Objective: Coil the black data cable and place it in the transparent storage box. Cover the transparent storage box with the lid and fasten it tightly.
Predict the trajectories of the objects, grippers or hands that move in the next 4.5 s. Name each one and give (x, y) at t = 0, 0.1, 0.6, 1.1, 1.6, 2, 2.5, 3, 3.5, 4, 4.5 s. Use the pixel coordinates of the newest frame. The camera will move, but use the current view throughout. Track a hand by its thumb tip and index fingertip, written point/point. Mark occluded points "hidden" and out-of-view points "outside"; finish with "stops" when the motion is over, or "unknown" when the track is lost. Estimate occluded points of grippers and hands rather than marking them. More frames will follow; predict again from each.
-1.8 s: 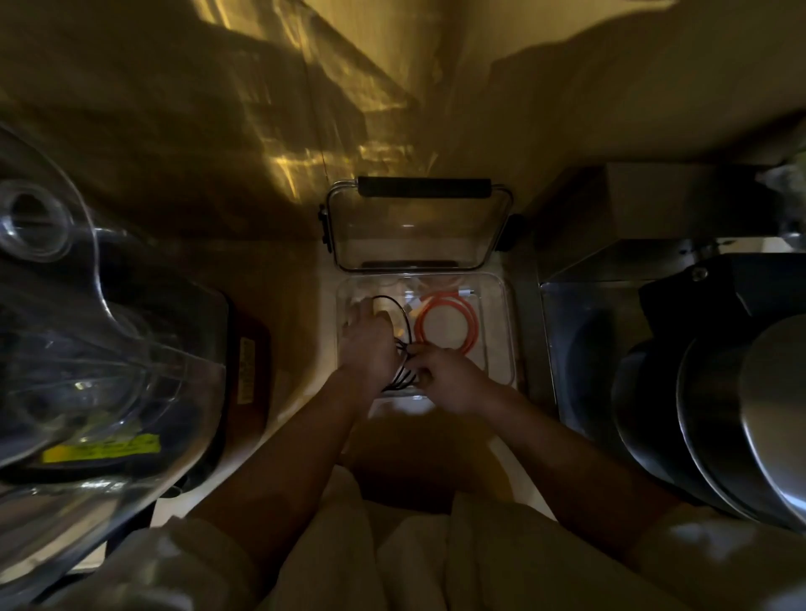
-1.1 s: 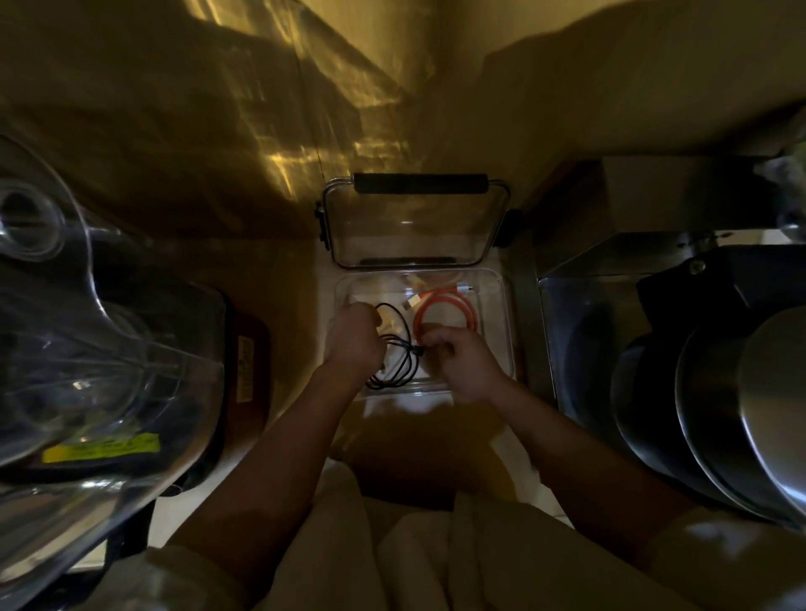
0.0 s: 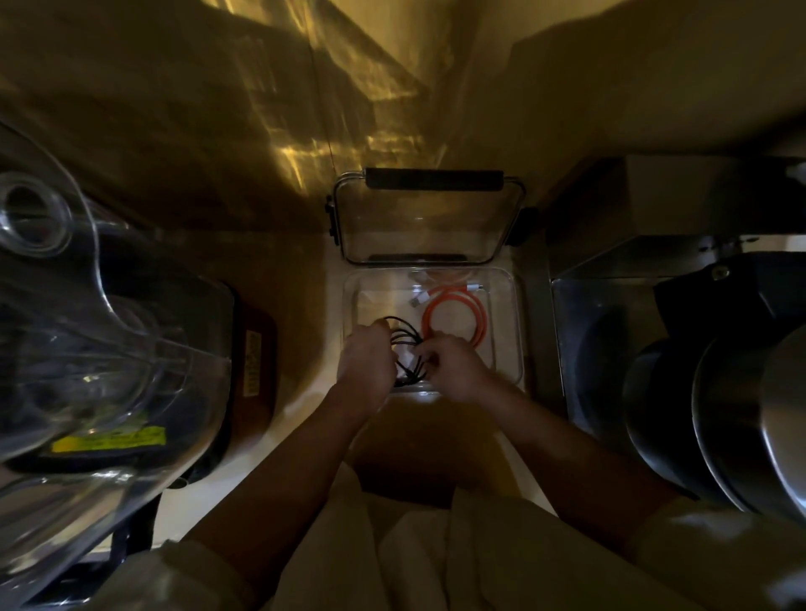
clear lid with black latches: (427, 218) (427, 218) (427, 218) (427, 218) (427, 218) (427, 218) (427, 218) (429, 220) (435, 222) (440, 278) (431, 336)
left hand: (387, 352)/(387, 340) (384, 352)/(387, 344) (387, 361)/(389, 358) (386, 363)/(389, 359) (387, 363)/(398, 358) (381, 303)/(389, 304) (323, 232)/(309, 220) (344, 233)/(336, 222) (320, 217)/(346, 227) (309, 255)/(316, 267) (345, 328)/(332, 304)
right hand: (432, 365)/(414, 352) (437, 364)/(419, 352) (448, 366)/(426, 357) (442, 365)/(423, 364) (436, 357)/(421, 358) (460, 321)/(443, 314) (527, 238)/(539, 222) (512, 228)/(512, 218) (541, 216)/(522, 212) (565, 265)/(553, 260) (519, 329)/(516, 308)

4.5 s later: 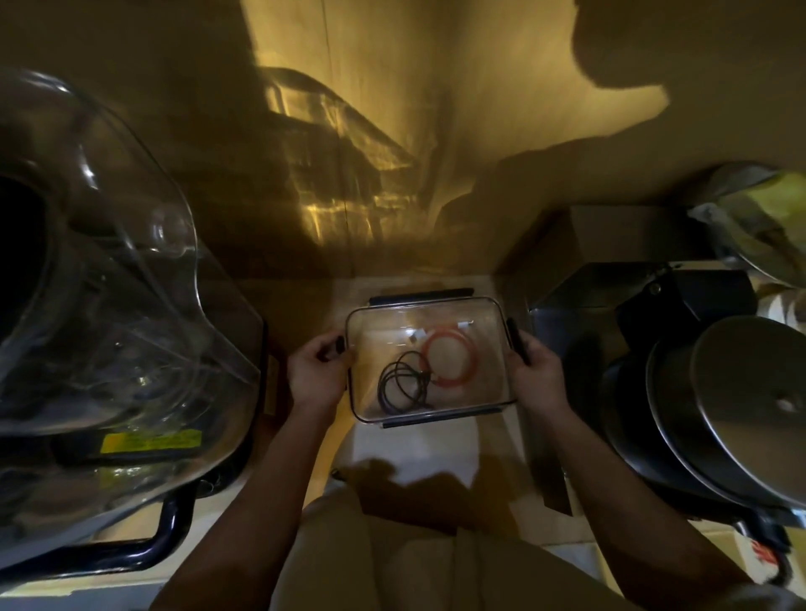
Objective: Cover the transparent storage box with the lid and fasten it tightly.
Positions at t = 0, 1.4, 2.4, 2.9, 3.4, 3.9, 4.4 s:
clear lid with black latches: (428, 358) (414, 375) stops
transparent storage box: (429, 363) (429, 363) (429, 363) (429, 363) (429, 363) (429, 363) (414, 375)
left hand: (354, 350)/(343, 331) (343, 351)/(338, 349) (347, 384)/(333, 379) (349, 381)/(332, 369) (345, 380)/(336, 375) (350, 379)/(343, 379) (428, 408)/(410, 351)
right hand: (504, 349)/(500, 332) (498, 395)/(500, 385) (495, 387)/(485, 377) (496, 388)/(488, 377) (496, 391)/(491, 371) (499, 390)/(493, 368) (439, 397)/(454, 340)

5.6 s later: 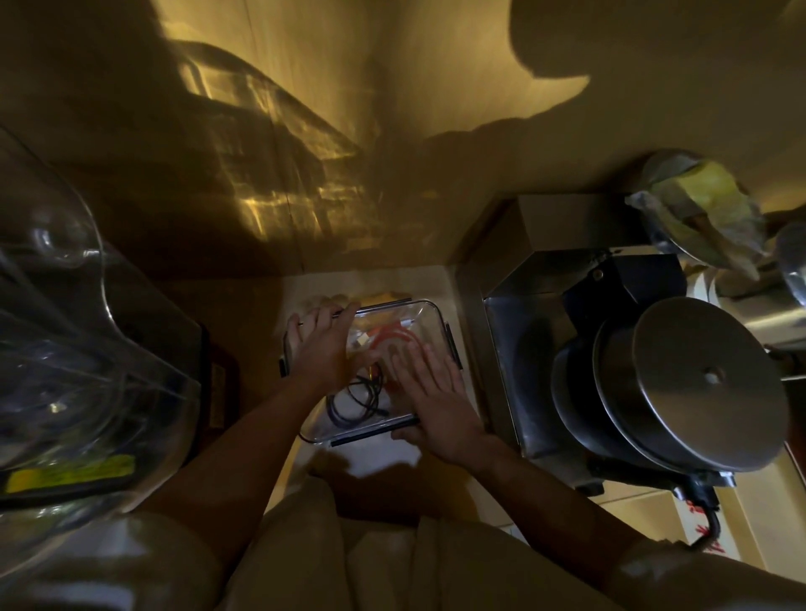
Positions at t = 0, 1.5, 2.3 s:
left hand: (379, 347)/(356, 301) (369, 442)/(386, 363) (376, 439)/(388, 361)
right hand: (390, 433)/(398, 353) (417, 402)/(425, 358) (421, 398)/(421, 353)

